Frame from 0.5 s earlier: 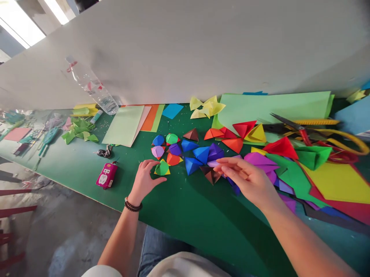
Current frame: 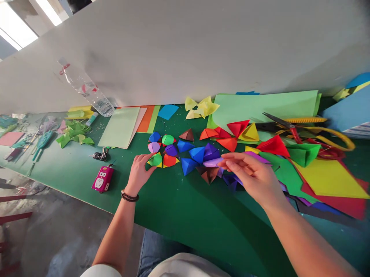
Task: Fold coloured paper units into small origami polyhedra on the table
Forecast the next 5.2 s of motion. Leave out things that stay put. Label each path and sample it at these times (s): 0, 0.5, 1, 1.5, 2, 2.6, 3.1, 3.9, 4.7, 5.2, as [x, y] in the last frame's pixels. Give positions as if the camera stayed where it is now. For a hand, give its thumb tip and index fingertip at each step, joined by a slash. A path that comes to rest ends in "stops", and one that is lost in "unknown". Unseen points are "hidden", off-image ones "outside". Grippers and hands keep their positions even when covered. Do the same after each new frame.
yellow folded paper unit: [250, 133] [250, 133] [250, 133] [247, 136] [239, 157] [209, 171] [270, 153] [285, 146] [273, 165] [244, 169]
dark purple folded paper unit: [230, 179] [230, 179] [230, 179] [230, 179] [230, 179] [230, 179] [230, 179] [234, 184] [221, 166] [221, 162]
left hand: [155, 166]/[155, 154] [211, 178]/[219, 175] [213, 182]/[221, 182] [210, 181]/[217, 181] [215, 184]/[216, 180] [205, 177]/[197, 185] [196, 161]/[198, 162] [235, 181]/[237, 176] [218, 172]/[222, 171] [222, 177]/[225, 171]
right hand: [227, 162]/[223, 157] [302, 138]/[298, 130] [277, 136]/[272, 131] [256, 132]/[257, 129] [241, 153]/[244, 145] [217, 171]/[208, 166] [268, 152]/[265, 150] [278, 150]/[276, 144] [265, 165]/[265, 162] [240, 166]/[241, 165]

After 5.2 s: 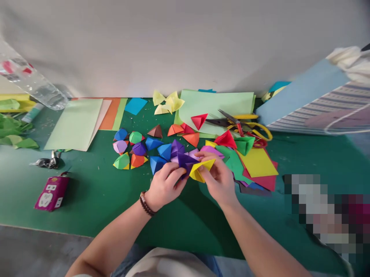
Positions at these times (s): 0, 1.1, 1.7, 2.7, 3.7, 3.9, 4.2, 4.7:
yellow folded paper unit: [201, 169] [194, 169] [196, 165] [188, 166] [184, 170] [183, 173] [184, 174] [199, 166]
dark purple folded paper unit: [183, 161] [188, 170] [188, 171] [179, 164] [175, 171] [173, 170] [175, 171] [211, 173]
left hand: [184, 177]/[186, 171] [185, 172]/[181, 170] [183, 180]/[190, 172] [176, 162]/[178, 170] [186, 176]/[186, 170] [183, 172]/[185, 170] [182, 177]/[188, 178] [187, 181]/[184, 157]
right hand: [198, 165]/[199, 164] [196, 172]/[196, 169] [196, 173]/[195, 156] [190, 172]/[192, 157] [181, 179]/[190, 166] [182, 183]/[188, 169] [189, 179]/[193, 163] [196, 176]/[199, 164]

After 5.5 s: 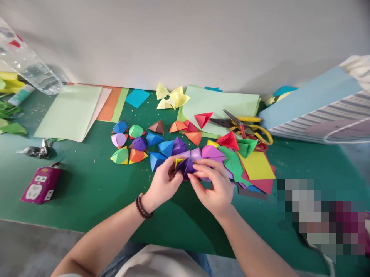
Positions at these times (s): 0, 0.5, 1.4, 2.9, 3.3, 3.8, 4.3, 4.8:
yellow folded paper unit: [179, 162] [185, 164] [188, 171] [185, 192] [187, 182] [191, 185] [185, 168] [188, 171]
dark purple folded paper unit: [186, 167] [191, 170] [194, 169] [186, 183] [182, 173] [184, 180] [185, 180] [186, 183]
left hand: [182, 173]/[188, 161] [193, 182]/[191, 160] [195, 182]/[195, 168] [180, 178]/[183, 175] [178, 169]/[180, 167] [182, 173]/[182, 173] [182, 172]/[181, 173] [185, 174]/[184, 175]
right hand: [192, 173]/[191, 164] [196, 167]/[197, 165] [195, 167]/[199, 167] [189, 172]/[183, 170] [191, 169]/[190, 168] [189, 171]/[186, 169] [190, 171]/[185, 166] [193, 173]/[187, 171]

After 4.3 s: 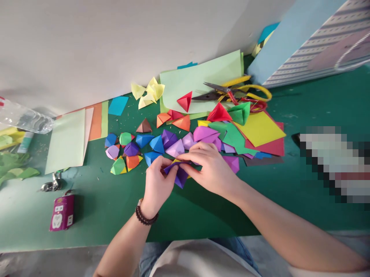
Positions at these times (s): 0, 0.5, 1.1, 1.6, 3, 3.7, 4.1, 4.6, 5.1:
yellow folded paper unit: [177, 162] [179, 164] [189, 182] [192, 187] [175, 211] [148, 182] [148, 181] [154, 180] [154, 176]
dark purple folded paper unit: [180, 174] [180, 177] [180, 179] [187, 182] [176, 236] [151, 162] [149, 160] [155, 159] [152, 155]
left hand: [175, 167]/[174, 168] [178, 168]/[177, 170] [176, 169]/[181, 169] [182, 173]/[188, 175] [158, 222]/[175, 246] [142, 151]/[146, 149] [144, 148]/[145, 149] [146, 148]/[147, 149] [146, 143]/[144, 142]
right hand: [182, 163]/[176, 160] [184, 165]/[178, 165] [186, 167]/[182, 171] [187, 171]/[189, 172] [184, 200]/[189, 213] [155, 152]/[178, 160] [154, 147]/[175, 159] [159, 147]/[178, 158] [158, 145]/[178, 157]

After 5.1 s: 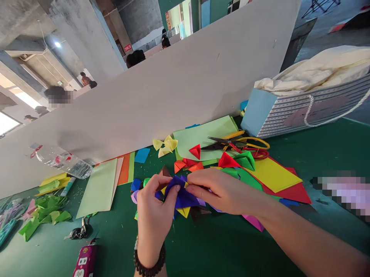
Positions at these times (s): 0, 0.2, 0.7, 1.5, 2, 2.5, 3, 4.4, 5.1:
yellow folded paper unit: [184, 211] [186, 210] [193, 206] [201, 201] [201, 199] [203, 202] [190, 182] [189, 181] [187, 181]
dark purple folded paper unit: [181, 195] [184, 194] [188, 195] [188, 195] [188, 196] [189, 197] [197, 196] stops
left hand: [176, 185]/[174, 185] [177, 186]/[176, 184] [185, 183]/[189, 187] [181, 182]/[186, 182] [182, 183]/[187, 188] [182, 183]/[185, 186] [189, 185]/[192, 185] [185, 183]/[191, 184] [182, 184]/[190, 188]
right hand: [184, 187]/[200, 197] [188, 189]/[196, 198] [191, 186]/[197, 192] [195, 179]/[196, 185] [196, 181]/[193, 185] [199, 184]/[196, 186] [202, 179]/[198, 184] [199, 179]/[195, 182] [195, 179]/[192, 184]

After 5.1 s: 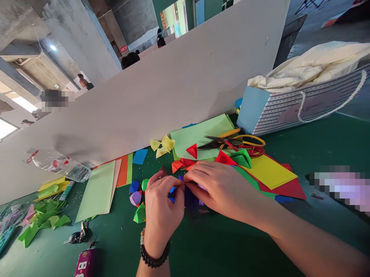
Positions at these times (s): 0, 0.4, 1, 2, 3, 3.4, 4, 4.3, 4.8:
yellow folded paper unit: [182, 182] [182, 180] hidden [180, 187] [193, 178] [192, 182] [191, 181] [193, 182] [190, 178]
dark purple folded paper unit: [190, 198] [191, 194] [188, 194] [171, 197] [187, 184] [189, 191] [190, 188] [192, 191] [195, 194]
left hand: [177, 186]/[186, 189] [178, 183]/[184, 182] [178, 183]/[183, 183] [188, 200]/[180, 175] [178, 185]/[191, 180] [182, 189]/[193, 187] [185, 192]/[187, 174] [186, 187]/[192, 189] [182, 184]/[187, 183]
right hand: [190, 180]/[187, 185] [190, 174]/[186, 180] [188, 177]/[187, 181] [193, 185]/[184, 191] [189, 184]/[180, 175] [192, 183]/[184, 183] [195, 180]/[185, 182] [193, 181]/[191, 182] [196, 179]/[192, 180]

